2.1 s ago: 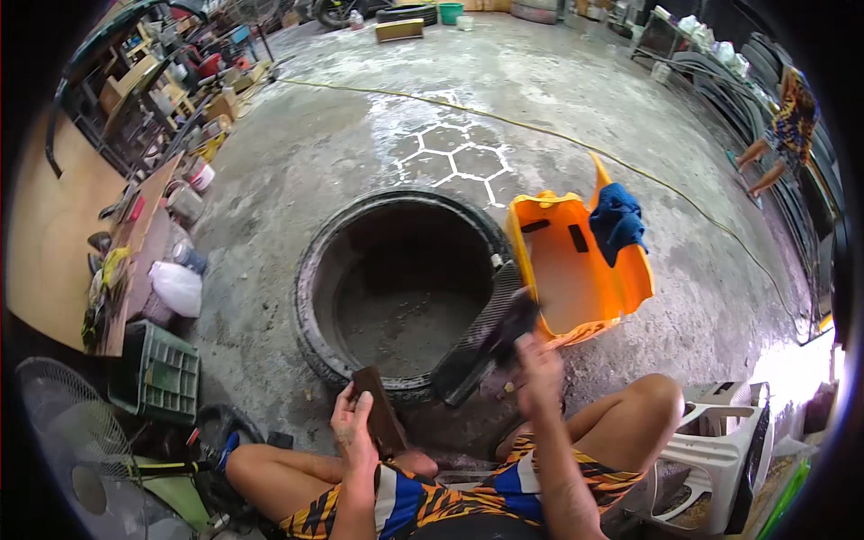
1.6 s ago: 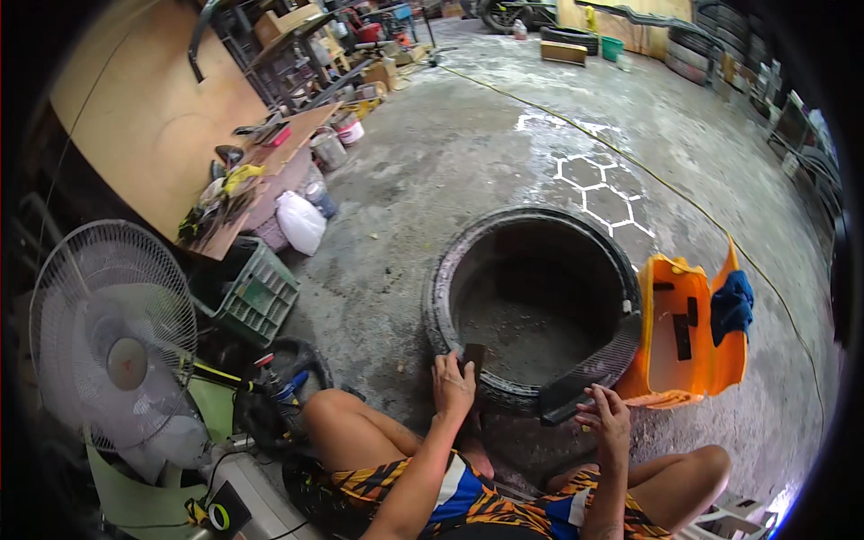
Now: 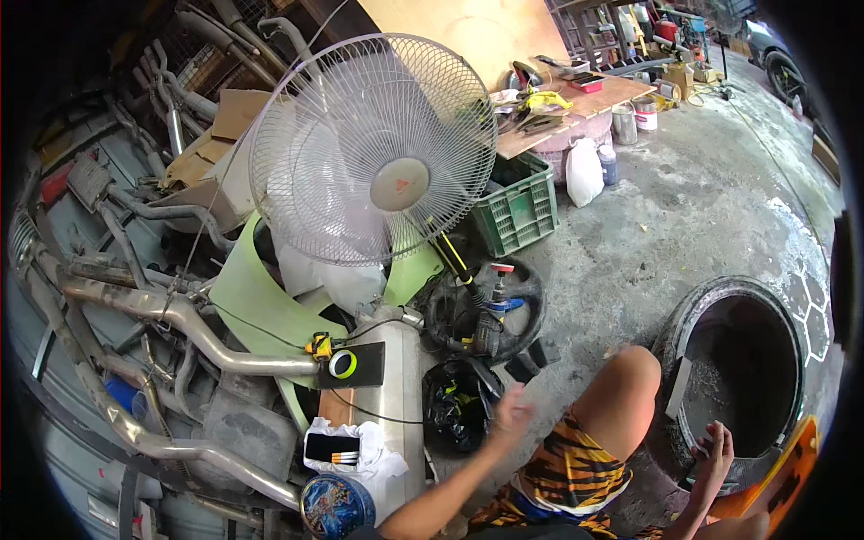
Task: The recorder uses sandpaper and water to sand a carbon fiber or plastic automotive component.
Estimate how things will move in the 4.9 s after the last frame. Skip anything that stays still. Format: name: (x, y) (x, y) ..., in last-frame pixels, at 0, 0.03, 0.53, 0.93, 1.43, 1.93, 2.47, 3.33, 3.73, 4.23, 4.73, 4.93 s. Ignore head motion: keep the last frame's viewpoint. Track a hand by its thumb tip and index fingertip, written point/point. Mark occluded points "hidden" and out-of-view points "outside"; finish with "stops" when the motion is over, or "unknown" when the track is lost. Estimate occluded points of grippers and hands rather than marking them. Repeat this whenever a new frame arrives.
yellow-green masking tape roll: (343, 363) (343, 363) (347, 356) (335, 358) (319, 408) (338, 414) (338, 414) (338, 414) hidden hidden hidden hidden
black sandpaper sheet: (359, 366) (359, 366) (359, 366) (359, 366) (359, 366) (359, 362) (366, 347) (643, 357) (779, 481) outside (742, 529) (745, 518)
left hand: (521, 406)/(516, 388) (505, 398)/(498, 382) (365, 365)/(357, 362) (341, 361)/(336, 364) (324, 405)/(311, 405) (387, 368)/(368, 367) (346, 339)/(343, 343) (556, 319)/(567, 302) (745, 465)/(781, 444) (773, 479)/(790, 461) (747, 474)/(743, 474) (740, 476)/(739, 476)
right hand: (721, 426)/(715, 422) (721, 424)/(714, 420) (736, 437)/(730, 435) (725, 423)/(718, 420) (718, 420)/(711, 416) (727, 436)/(722, 435) (727, 435)/(721, 435) (750, 431)/(743, 423) unknown

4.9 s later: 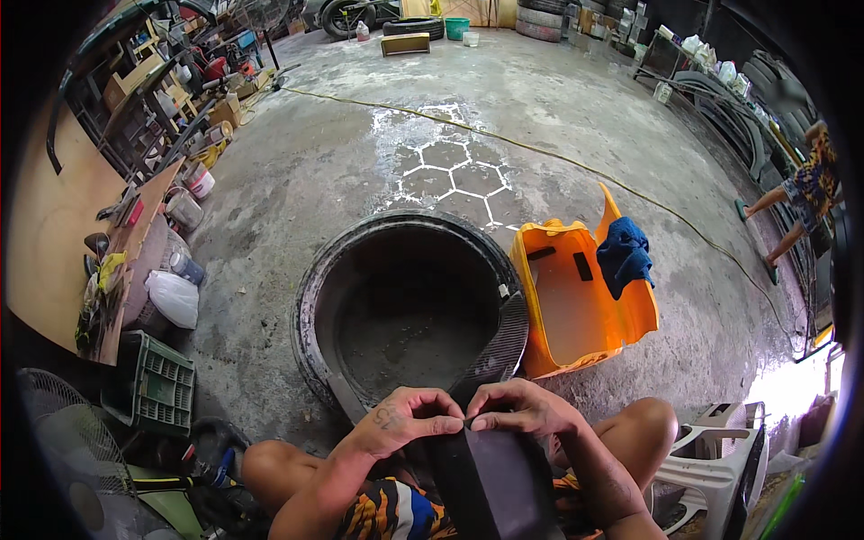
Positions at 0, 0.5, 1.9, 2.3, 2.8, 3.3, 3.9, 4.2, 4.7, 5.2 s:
black sandpaper sheet: (491, 483) (448, 496) outside outside outside outside (595, 518) (561, 471) (552, 479) (550, 489)
left hand: (458, 427)/(461, 422) (445, 438)/(451, 431) (443, 481)/(444, 472) (449, 493)/(451, 481) (454, 505)/(438, 494) (451, 516)/(445, 501) (523, 446)/(529, 419) (521, 422)/(516, 408) (514, 438)/(505, 433) (513, 456)/(503, 453)
right hand: (475, 427)/(466, 419) (465, 439)/(462, 436) (456, 481)/(455, 478) (462, 491)/(461, 484) (461, 498)/(470, 488) (459, 511)/(471, 496) (624, 460)/(627, 427) (604, 414)/(609, 383) (591, 407)/(591, 374) unknown

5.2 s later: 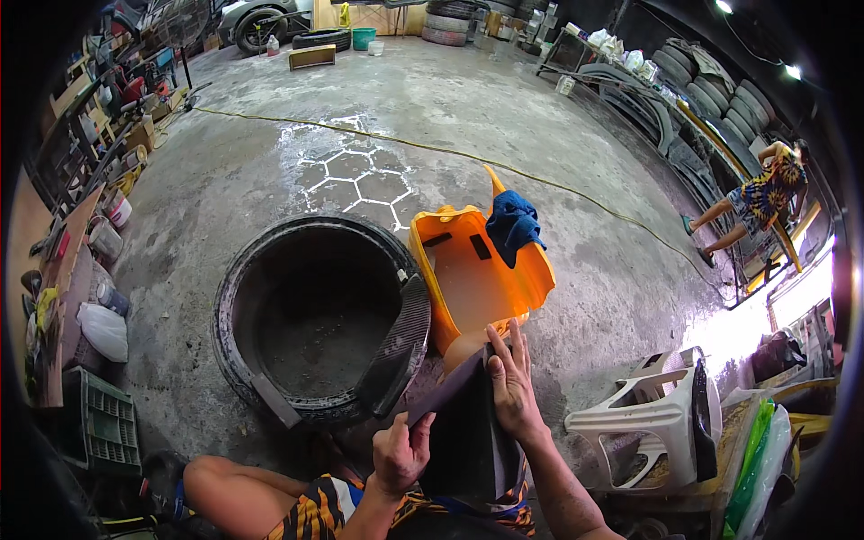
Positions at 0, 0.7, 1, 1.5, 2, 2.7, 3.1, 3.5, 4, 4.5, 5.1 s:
black sandpaper sheet: (466, 432) (452, 431) (452, 424) (501, 400) (462, 370) (426, 351) (351, 347) (342, 375) (349, 367) (357, 376) (328, 430)
black sandpaper half sheet: hidden hidden hidden hidden (291, 454) outside outside outside hidden hidden hidden
left hand: (430, 415)/(419, 413) (391, 435)/(376, 427) (388, 421)/(382, 412) (360, 400)/(349, 398) (287, 415)/(280, 410) (167, 491)/(163, 480) unknown

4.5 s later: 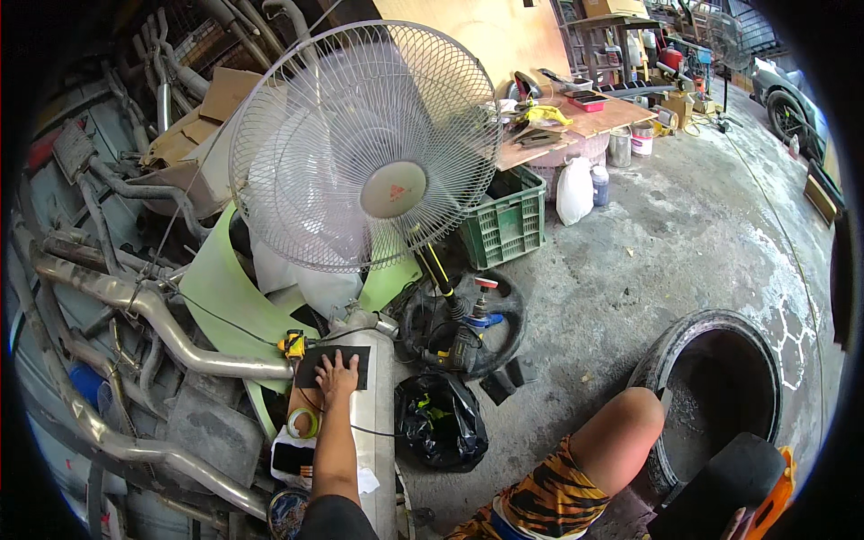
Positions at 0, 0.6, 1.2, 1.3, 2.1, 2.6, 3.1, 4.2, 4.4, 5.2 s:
black sandpaper sheet: (718, 490) (686, 490) (685, 518) (685, 514) (670, 514) (672, 520) (680, 517) (691, 526) (678, 539) outside
black sandpaper half sheet: (332, 367) (416, 409) hidden hidden hidden hidden hidden hidden hidden hidden
left hand: (356, 357)/(337, 351) (591, 426)/(597, 390) (697, 513)/(696, 495) (697, 509)/(694, 494) (691, 494)/(683, 490) (689, 485)/(676, 488) (679, 500)/(661, 502) outside/(642, 530) outside/(637, 537) (664, 539)/(668, 526)
right hand: (738, 517)/(748, 504) (697, 494)/(690, 505) outside/(710, 532) (691, 537)/(695, 519) (686, 521)/(682, 519) (691, 524)/(687, 522) (700, 521)/(695, 519) (711, 525)/(728, 515) (702, 525)/(717, 513) (684, 534)/(691, 528)

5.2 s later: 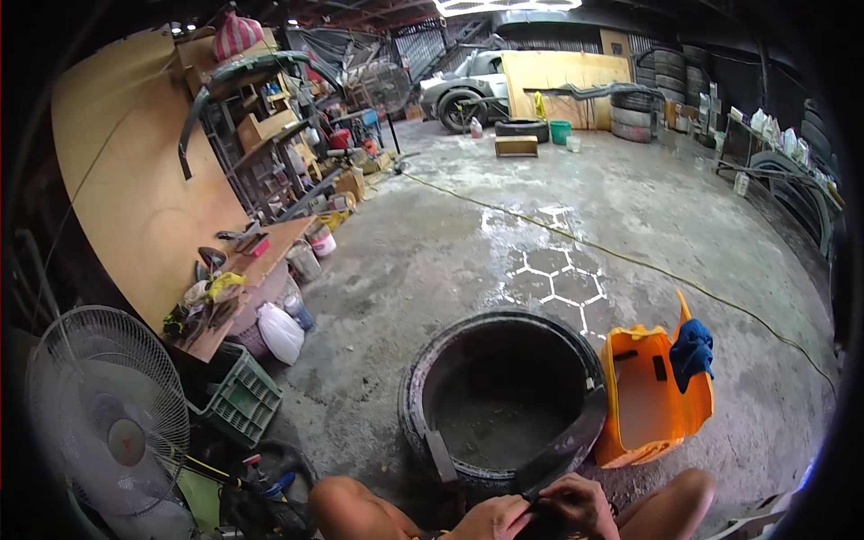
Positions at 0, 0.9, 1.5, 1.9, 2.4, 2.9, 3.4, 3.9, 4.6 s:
left hand: (534, 519)/(526, 509) (536, 514)/(547, 503) (526, 537)/(524, 537) outside outside outside outside outside outside
right hand: (548, 500)/(548, 492) (545, 514)/(545, 507) outside/(529, 533) outside outside outside outside outside outside

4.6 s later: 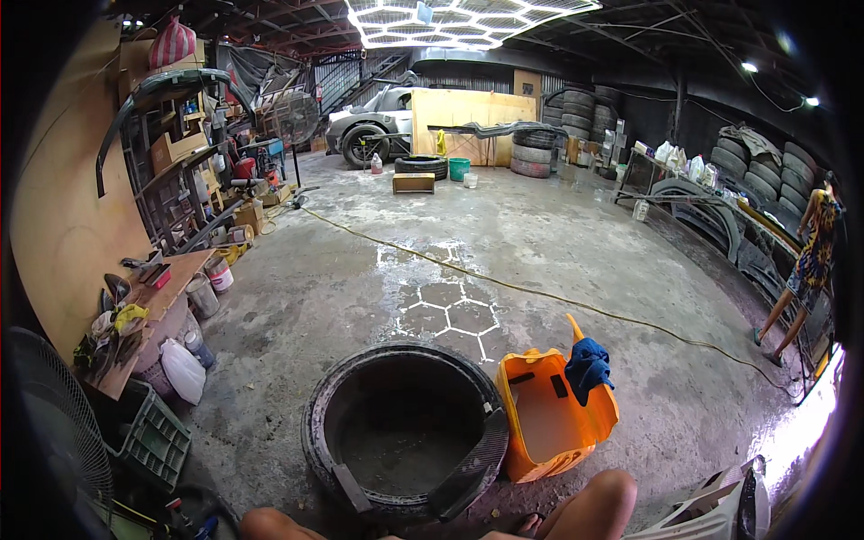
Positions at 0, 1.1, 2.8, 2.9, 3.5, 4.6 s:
black sandpaper sheet: hidden (451, 515) (463, 509) (456, 513) (474, 520) (451, 517)
left hand: outside (391, 498)/(396, 497) unknown
right hand: outside (498, 489)/(491, 493) (477, 482)/(474, 486) (469, 485)/(470, 496) (506, 502)/(501, 494) (465, 510)/(460, 511)

